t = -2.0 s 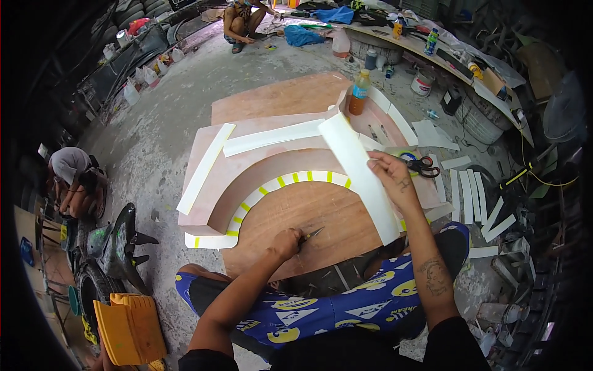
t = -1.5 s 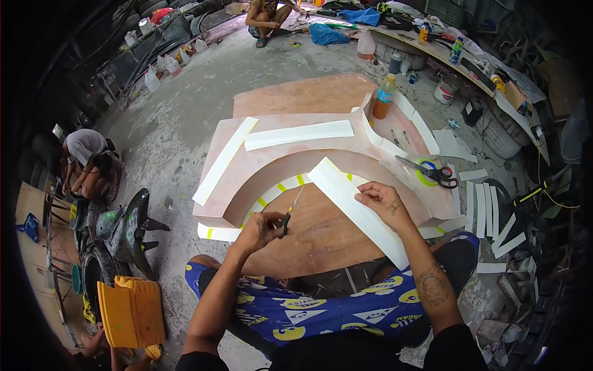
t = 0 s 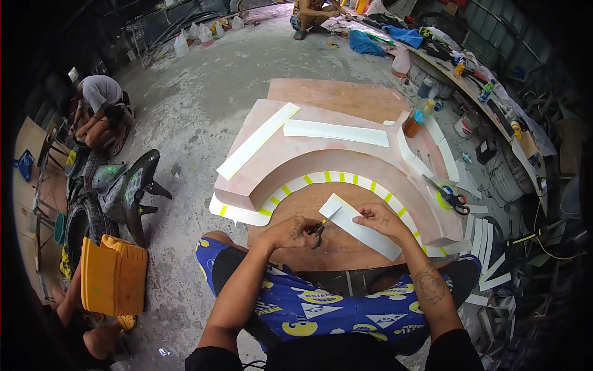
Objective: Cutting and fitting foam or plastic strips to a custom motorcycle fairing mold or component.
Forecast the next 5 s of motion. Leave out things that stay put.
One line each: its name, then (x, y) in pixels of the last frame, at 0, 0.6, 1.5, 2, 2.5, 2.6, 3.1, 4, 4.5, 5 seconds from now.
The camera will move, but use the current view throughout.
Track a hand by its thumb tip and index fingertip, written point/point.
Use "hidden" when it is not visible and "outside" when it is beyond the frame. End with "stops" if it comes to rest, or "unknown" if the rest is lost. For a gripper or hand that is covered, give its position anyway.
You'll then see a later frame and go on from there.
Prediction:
long white strip: (361, 227) (363, 220) (359, 220) (353, 220) stops
small black and yellow scissors: (322, 227) (319, 224) (316, 223) (318, 224) (316, 224) (315, 224) (315, 226) (310, 219) (289, 235) (295, 236)
small white rectangular piece: hidden hidden hidden hidden hidden hidden hidden (310, 197) (305, 194) (351, 250)
left hand: (314, 245)/(320, 225) (320, 235)/(319, 231) (312, 237)/(312, 230) (313, 239)/(311, 233) (312, 238)/(309, 234) (310, 239)/(309, 234) (310, 237)/(313, 232) (306, 232)/(307, 229) (284, 251)/(278, 242) (340, 233)/(340, 230)
right hand: (354, 219)/(352, 216) (343, 206)/(339, 196) (337, 209)/(337, 203) (335, 210)/(337, 190) (332, 209)/(336, 185) (332, 209)/(336, 184) (330, 209)/(334, 184) (328, 201)/(315, 192) (310, 199)/(305, 190) (352, 251)/(354, 248)

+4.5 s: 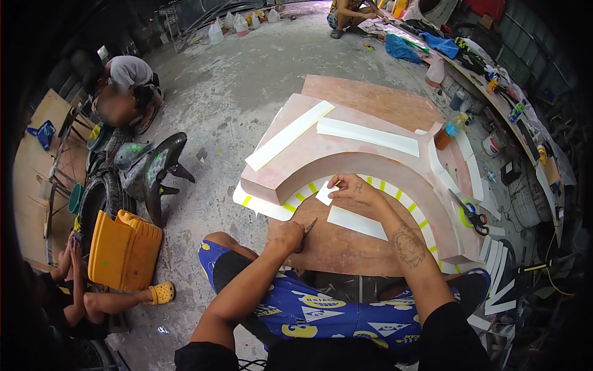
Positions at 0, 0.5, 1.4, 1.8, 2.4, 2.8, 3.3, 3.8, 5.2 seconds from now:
small white rectangular piece: (327, 193) (364, 254) (377, 276) (374, 275) (375, 276) (376, 273) (377, 270) (378, 271) (378, 230)
left hand: (298, 246)/(294, 237) (356, 235)/(356, 233) (382, 267)/(382, 259) (385, 264)/(378, 260) (384, 268)/(380, 268) (391, 263)/(382, 269) (378, 268)/(384, 267) (379, 271)/(386, 260) (381, 222)/(381, 220)
right hand: (331, 198)/(327, 189) (365, 255)/(368, 252) (378, 275)/(374, 276) (377, 275)/(373, 275) (377, 274)/(373, 273) (374, 273)/(373, 274) (380, 270)/(374, 270) (383, 268)/(377, 268) (384, 227)/(379, 225)

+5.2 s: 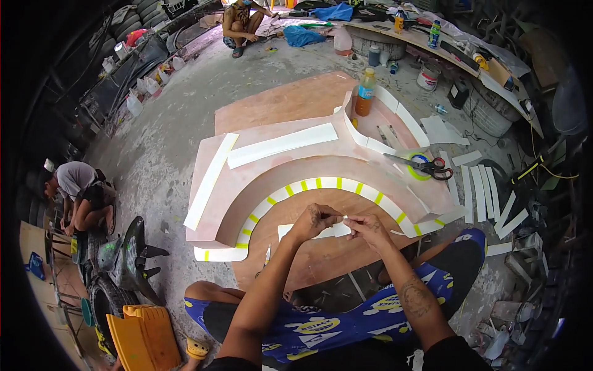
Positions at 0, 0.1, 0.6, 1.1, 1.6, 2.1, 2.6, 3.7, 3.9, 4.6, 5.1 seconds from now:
small white rectangular piece: (342, 226) (344, 224) (360, 202) (368, 196) (371, 187) (370, 180) stops
left hand: (339, 218)/(340, 216) (342, 216)/(343, 215) (350, 199)/(354, 190) (366, 189)/(367, 185) (362, 183)/(364, 179) (365, 181)/(366, 177) (365, 182)/(364, 180) stops
right hand: (346, 221)/(342, 220) (349, 219)/(347, 218) (365, 197)/(365, 194) (374, 190)/(373, 190) (381, 191)/(378, 165) (377, 183)/(376, 167) (375, 183)/(372, 172) (374, 189)/(374, 177) stops

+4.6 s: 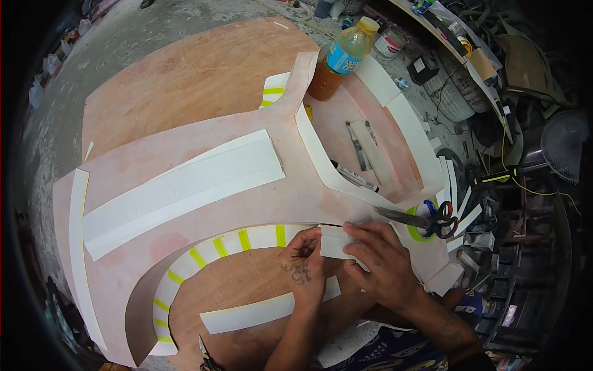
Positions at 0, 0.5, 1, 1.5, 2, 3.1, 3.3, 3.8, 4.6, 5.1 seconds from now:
small white rectangular piece: (335, 241) (336, 241) (336, 241) (339, 240) (339, 239) (336, 239) (338, 236) (341, 222) (327, 226) (321, 241)
left hand: (324, 236)/(323, 231) (324, 236)/(323, 230) (326, 238)/(323, 229) (330, 239)/(325, 230) (330, 237)/(326, 230) (327, 235)/(325, 230) (322, 232)/(320, 234) (324, 214)/(323, 228) (305, 230)/(324, 214) (301, 237)/(326, 223)
right hand: (348, 263)/(350, 248) (349, 262)/(350, 246) (348, 262)/(350, 246) (351, 262)/(351, 247) (351, 259)/(352, 243) (350, 257)/(351, 241) (350, 255)/(351, 239) (354, 240)/(351, 215) (348, 240)/(347, 218) (356, 246)/(349, 226)

